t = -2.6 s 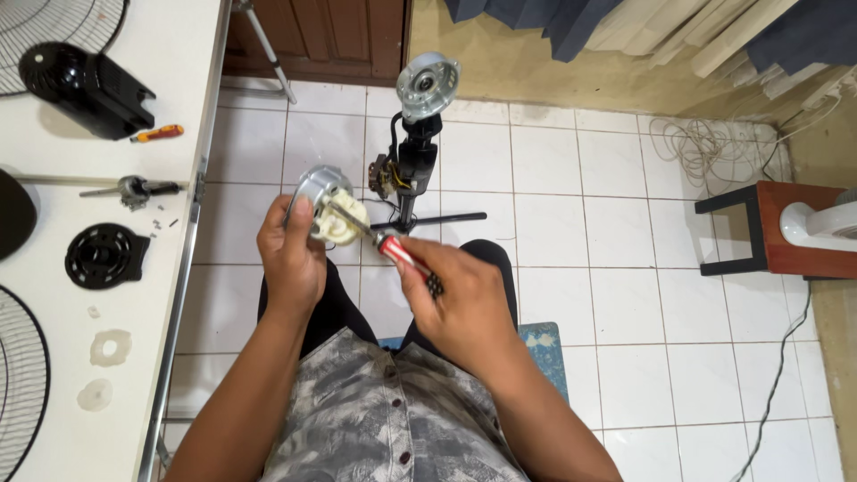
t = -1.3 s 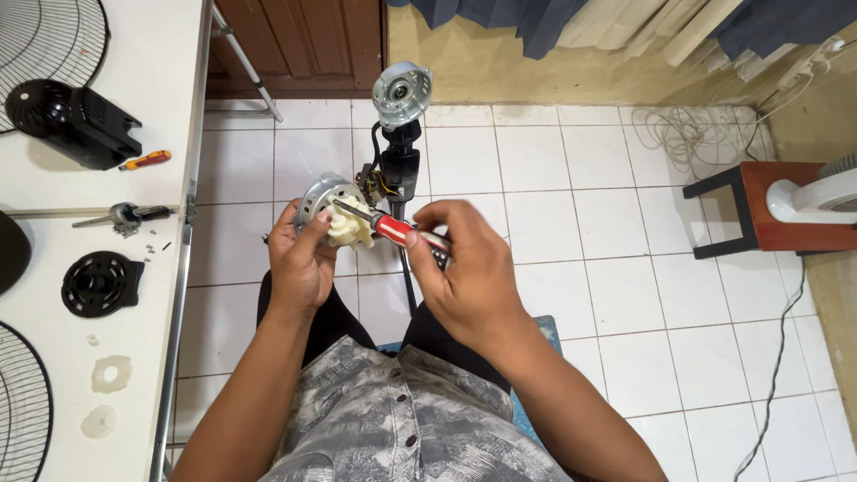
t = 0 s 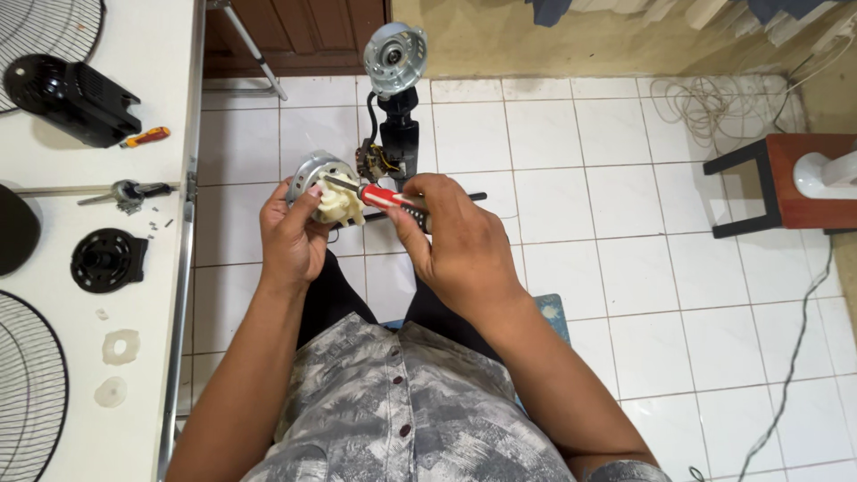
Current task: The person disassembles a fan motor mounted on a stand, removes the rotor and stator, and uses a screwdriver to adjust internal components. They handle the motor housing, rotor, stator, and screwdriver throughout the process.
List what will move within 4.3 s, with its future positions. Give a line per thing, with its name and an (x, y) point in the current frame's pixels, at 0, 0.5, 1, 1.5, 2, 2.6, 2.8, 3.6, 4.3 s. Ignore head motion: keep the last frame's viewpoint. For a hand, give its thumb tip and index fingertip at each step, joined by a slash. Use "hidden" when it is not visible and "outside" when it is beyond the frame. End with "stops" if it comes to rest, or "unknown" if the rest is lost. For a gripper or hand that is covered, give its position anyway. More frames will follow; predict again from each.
metal motor end cover with white gearbox: (328, 190) (318, 193) (324, 208) (293, 198) (329, 198) (351, 199) (340, 199) (325, 196) (332, 175)
stars-and-stripes handled screwdriver: (379, 197) (362, 207) (366, 222) (335, 210) (370, 212) (387, 206) (380, 211) (367, 201) (381, 193)
left hand: (314, 188)/(317, 174) (304, 196)/(306, 179) (313, 213)/(315, 195) (280, 201)/(280, 185) (316, 199)/(321, 181) (339, 200)/(343, 187) (329, 202)/(332, 192) (316, 200)/(315, 187) (319, 180)/(323, 162)
right hand: (386, 211)/(407, 181) (379, 239)/(390, 200) (382, 252)/(389, 204) (360, 246)/(366, 195) (378, 229)/(406, 200) (395, 227)/(408, 202) (390, 239)/(401, 199) (388, 228)/(390, 201) (382, 214)/(406, 181)

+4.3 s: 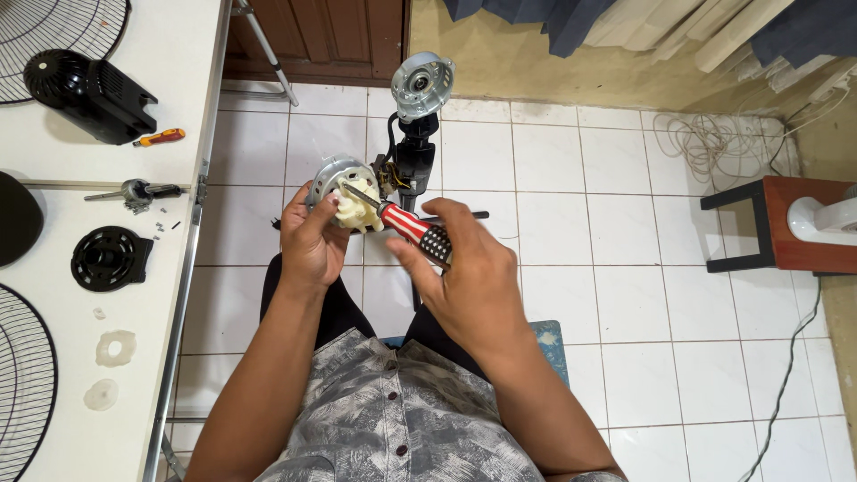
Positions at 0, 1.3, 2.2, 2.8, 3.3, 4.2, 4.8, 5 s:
metal motor end cover with white gearbox: (345, 193) (372, 212) (326, 215) (323, 218) (337, 210) (343, 210) stops
stars-and-stripes handled screwdriver: (399, 220) (424, 236) (380, 229) (364, 235) (382, 231) (393, 233) stops
left hand: (333, 197)/(338, 179) (362, 213)/(367, 201) (315, 217)/(320, 204) (308, 221)/(315, 205) (322, 214)/(330, 199) (332, 210)/(336, 203) stops
right hand: (398, 240)/(424, 209) (423, 254)/(445, 233) (391, 251)/(396, 222) (367, 257)/(382, 226) (382, 250)/(406, 213) (395, 260)/(413, 217) (401, 247)/(402, 225) (400, 246)/(401, 225)

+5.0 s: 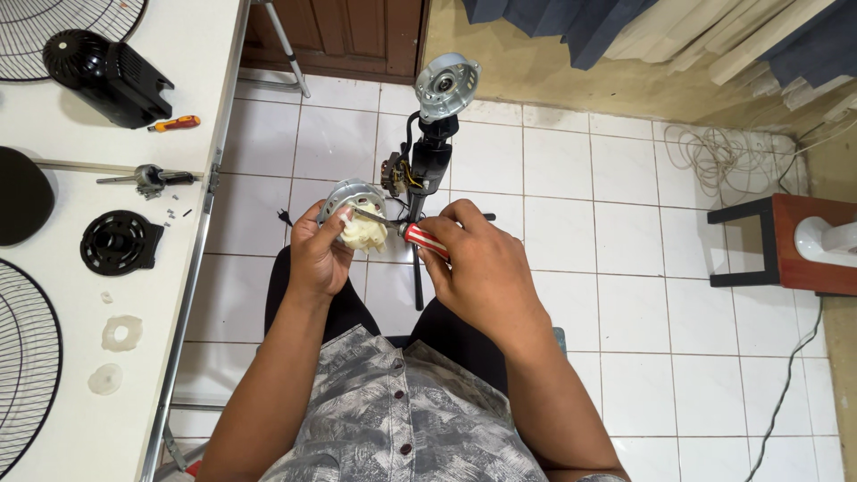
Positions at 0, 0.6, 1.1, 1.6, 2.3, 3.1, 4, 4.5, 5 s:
metal motor end cover with white gearbox: (356, 214) (332, 217) (266, 249) (196, 310) (202, 284) (193, 280) (185, 291) stops
stars-and-stripes handled screwdriver: (411, 233) (385, 232) (304, 228) (219, 253) (243, 244) (247, 239) (251, 255) (252, 253) (256, 247)
left hand: (342, 210)/(347, 204) (316, 214)/(321, 209) (246, 250)/(249, 241) (173, 308)/(175, 299) (185, 272)/(175, 267) (208, 274)/(163, 272) (238, 275)/(206, 257) (256, 267)/(221, 250) (257, 271)/(218, 251)
right hand: (420, 251)/(423, 229) (395, 250)/(396, 228) (318, 245)/(318, 221) (234, 260)/(229, 244) (255, 252)/(252, 238) (258, 247)/(256, 234) (261, 259)/(259, 249) (263, 259)/(260, 249) (266, 253)/(265, 242)

